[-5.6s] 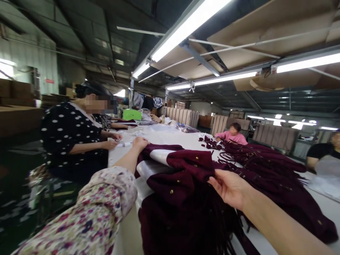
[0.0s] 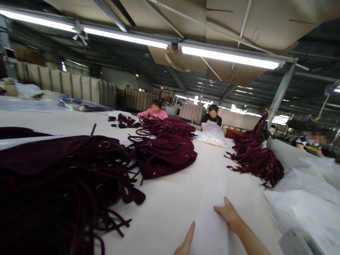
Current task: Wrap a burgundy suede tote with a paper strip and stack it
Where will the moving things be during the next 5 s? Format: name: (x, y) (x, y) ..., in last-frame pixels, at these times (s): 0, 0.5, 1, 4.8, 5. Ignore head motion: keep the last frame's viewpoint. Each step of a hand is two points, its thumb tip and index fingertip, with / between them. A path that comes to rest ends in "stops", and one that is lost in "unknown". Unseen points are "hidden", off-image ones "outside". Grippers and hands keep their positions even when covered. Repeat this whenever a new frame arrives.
white paper strip: (212, 209) (207, 193) (207, 197) outside outside
burgundy suede tote: (166, 154) (166, 154) (166, 154) (209, 216) (211, 216)
right hand: (214, 204)/(220, 195) (206, 181)/(209, 178) (210, 180)/(222, 176) outside/(226, 241) (224, 244)/(227, 231)

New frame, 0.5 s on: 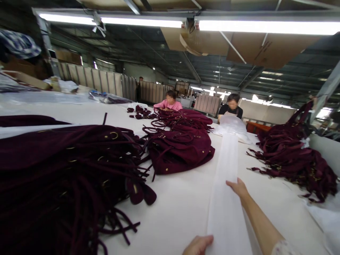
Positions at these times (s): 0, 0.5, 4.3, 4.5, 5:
white paper strip: (226, 195) (228, 202) outside outside outside
burgundy suede tote: (181, 149) (181, 149) (237, 241) (241, 242) (249, 240)
right hand: (224, 180)/(228, 176) (230, 181)/(245, 176) outside outside outside/(266, 244)

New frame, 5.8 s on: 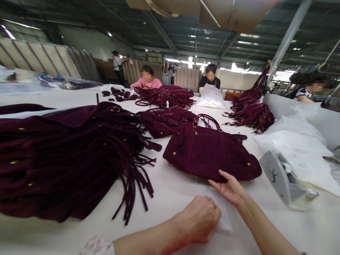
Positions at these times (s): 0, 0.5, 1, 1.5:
burgundy suede tote: (211, 154) (210, 153) (210, 156) (196, 150)
left hand: (218, 227)/(213, 218) (209, 191)/(211, 172) (216, 143)/(212, 143) (213, 145)/(211, 134)
right hand: (218, 173)/(218, 171) (225, 183)/(223, 172) (216, 133)/(214, 135) (205, 124)/(209, 126)

